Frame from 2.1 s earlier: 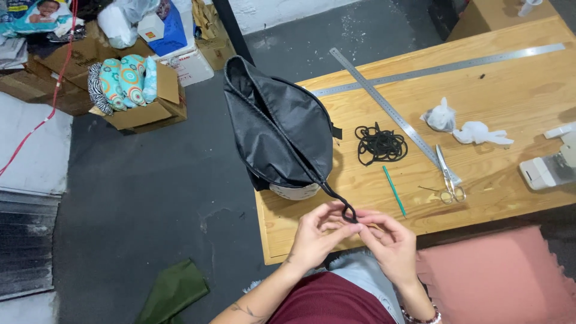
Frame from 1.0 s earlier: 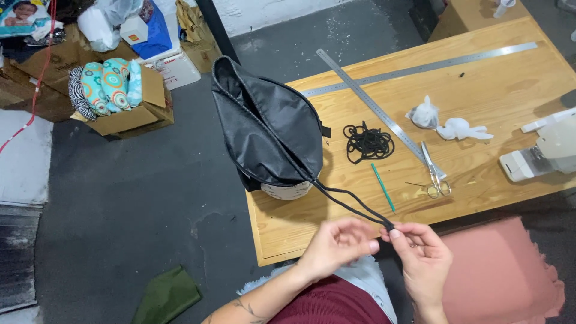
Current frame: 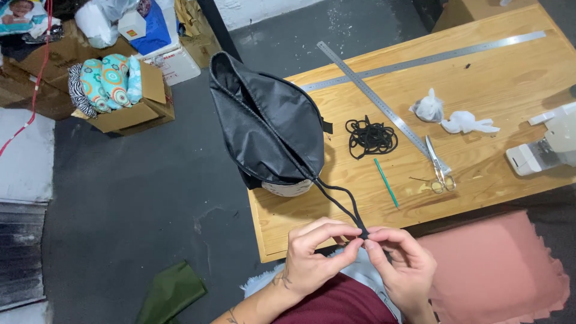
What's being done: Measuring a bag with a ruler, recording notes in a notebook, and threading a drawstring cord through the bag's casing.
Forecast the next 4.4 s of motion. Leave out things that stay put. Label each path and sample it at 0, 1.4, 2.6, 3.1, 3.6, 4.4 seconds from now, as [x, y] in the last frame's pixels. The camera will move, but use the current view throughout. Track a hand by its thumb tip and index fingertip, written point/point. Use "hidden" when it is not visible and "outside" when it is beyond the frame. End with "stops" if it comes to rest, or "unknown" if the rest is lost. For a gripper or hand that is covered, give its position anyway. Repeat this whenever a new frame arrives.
black drawstring cord: [347, 203] [332, 207] [331, 206] [326, 205] stops
left hand: [360, 240]/[359, 233] [341, 236]/[341, 230] [341, 234]/[343, 226] [341, 224]/[338, 227] [339, 227]/[340, 225] [339, 234]/[341, 229]
right hand: [369, 245]/[372, 238] [360, 245]/[374, 245] [358, 244]/[390, 251] [354, 242]/[375, 249] [348, 240]/[372, 251] [349, 244]/[372, 259]

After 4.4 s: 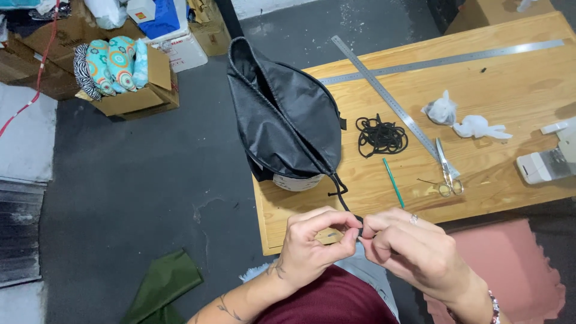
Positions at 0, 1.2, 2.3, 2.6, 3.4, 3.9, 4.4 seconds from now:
black drawstring cord: [343, 202] [343, 198] [342, 187] [340, 186] [335, 201] stops
left hand: [355, 232]/[358, 227] [362, 248]/[361, 248] [357, 231]/[355, 229] [360, 234]/[356, 235] [357, 246]/[356, 232] [362, 251]/[357, 245] [352, 237]/[354, 244]
right hand: [366, 242]/[390, 259] [378, 263]/[412, 275] [382, 244]/[391, 254] [374, 245]/[382, 252] [374, 241]/[400, 251] [370, 242]/[370, 233] [364, 240]/[365, 232]

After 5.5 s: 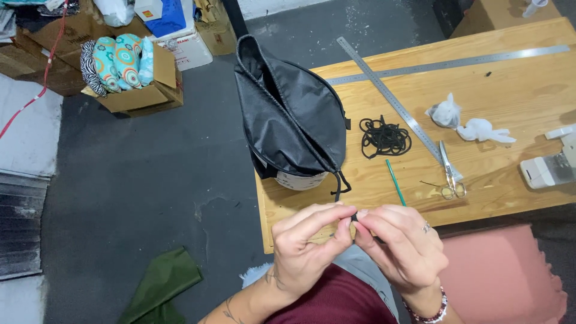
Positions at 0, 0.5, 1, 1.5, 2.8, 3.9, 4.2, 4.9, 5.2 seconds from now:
black drawstring cord: [338, 193] [339, 193] [339, 195] [339, 195] [345, 208] [465, 205] [486, 177] [470, 166] [421, 154]
left hand: [349, 221]/[352, 210] [349, 221]/[350, 213] [350, 230]/[349, 217] [354, 226]/[357, 218] [349, 266]/[356, 244] [463, 210]/[484, 195] [480, 180]/[503, 159] [463, 172]/[466, 158] [395, 151]/[388, 180]
right hand: [358, 226]/[363, 219] [357, 229]/[390, 243] [361, 235]/[391, 247] [366, 239]/[415, 246] [360, 255]/[389, 252] [466, 208]/[475, 199] [485, 187]/[491, 159] [495, 167]/[488, 163] [473, 143]/[464, 143]

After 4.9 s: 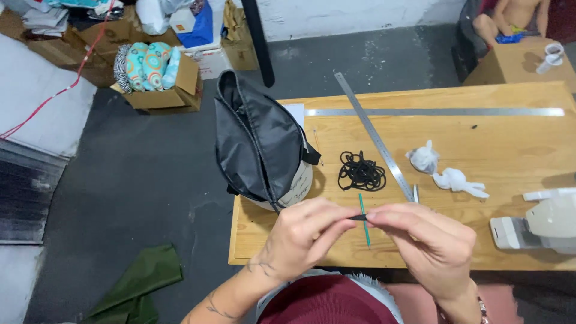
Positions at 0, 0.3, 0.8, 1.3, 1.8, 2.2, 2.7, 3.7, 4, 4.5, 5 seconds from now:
black drawstring cord: [358, 218] [325, 200] [317, 192] [308, 195] [318, 197] [310, 197] [302, 207] [302, 225] [314, 223] stops
left hand: [352, 222]/[355, 210] [302, 194]/[297, 217] [317, 194]/[313, 206] [326, 211]/[316, 181] [322, 198]/[324, 192] [306, 199]/[309, 191] [315, 210]/[312, 202] [311, 233]/[307, 223] [308, 219]/[312, 216] [297, 224]/[306, 217] [310, 227]/[307, 219]
right hand: [378, 223]/[372, 218] [367, 198]/[360, 197] [336, 196]/[325, 194] [333, 189]/[331, 195] [334, 192]/[328, 178] [321, 212]/[325, 199] [320, 215]/[321, 196] [317, 219]/[315, 215] [316, 215]/[312, 214] [319, 224]/[318, 201] [319, 224]/[317, 213]

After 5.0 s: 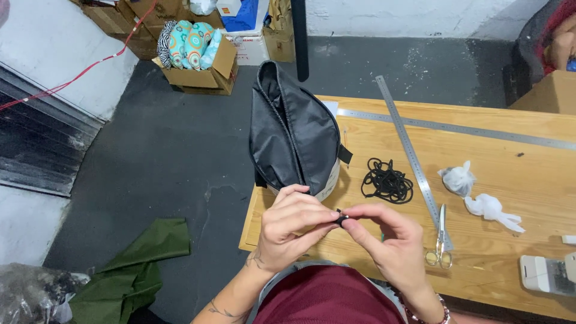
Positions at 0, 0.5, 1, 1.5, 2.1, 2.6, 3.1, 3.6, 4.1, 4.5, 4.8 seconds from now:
black drawstring cord: [340, 219] [337, 221] [333, 220] [345, 230] [375, 241] [345, 218] [361, 213] [343, 201] [338, 210] [337, 214] [336, 219]
left hand: [337, 226]/[336, 217] [333, 226]/[336, 217] [334, 223]/[335, 213] [353, 245]/[364, 217] [378, 247]/[382, 248] [348, 233]/[375, 213] [344, 208]/[359, 203] [333, 195]/[333, 200] [334, 206]/[345, 199] [339, 217]/[341, 207] [333, 218]/[338, 208]
right hand: [345, 225]/[345, 213] [344, 221]/[342, 220] [344, 221]/[339, 210] [368, 244]/[359, 232] [395, 260]/[382, 245] [396, 241]/[373, 238] [430, 243]/[411, 240] [377, 246]/[366, 237] [354, 207]/[346, 202] [348, 209]/[339, 207] [345, 211]/[339, 208]

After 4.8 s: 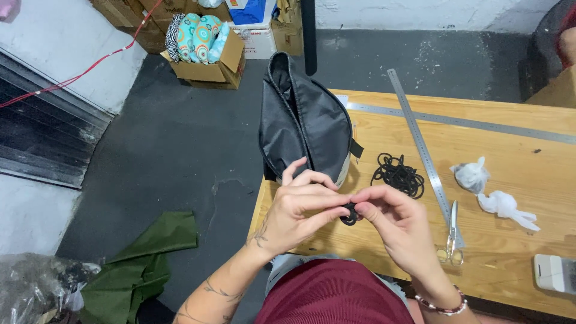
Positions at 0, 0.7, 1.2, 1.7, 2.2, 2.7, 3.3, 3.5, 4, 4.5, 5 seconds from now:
black drawstring cord: [348, 213] [345, 203] [349, 203] [341, 201] [346, 203] [349, 203] [352, 206] [352, 203] [354, 204] [356, 203] [363, 216]
black and beige fabric bag: [304, 124] [304, 124] [304, 124] [304, 124] [304, 124] [304, 124] [304, 124] [314, 125] [325, 127] stops
left hand: [346, 212]/[351, 202] [340, 200]/[339, 194] [344, 207]/[343, 202] [341, 206]/[346, 201] [347, 218]/[346, 199] [342, 210]/[341, 204] [353, 212]/[350, 207] [350, 206]/[356, 200] [353, 209]/[359, 199] [349, 204]/[356, 201] [350, 209]/[354, 210]
right hand: [358, 205]/[351, 202] [341, 218]/[370, 187] [354, 202]/[363, 198] [351, 208]/[346, 201] [360, 201]/[357, 200] [375, 194]/[369, 197] [374, 206]/[372, 204] [375, 204]/[371, 204] [381, 203]/[375, 204] [381, 200]/[376, 202] [356, 223]/[358, 208]

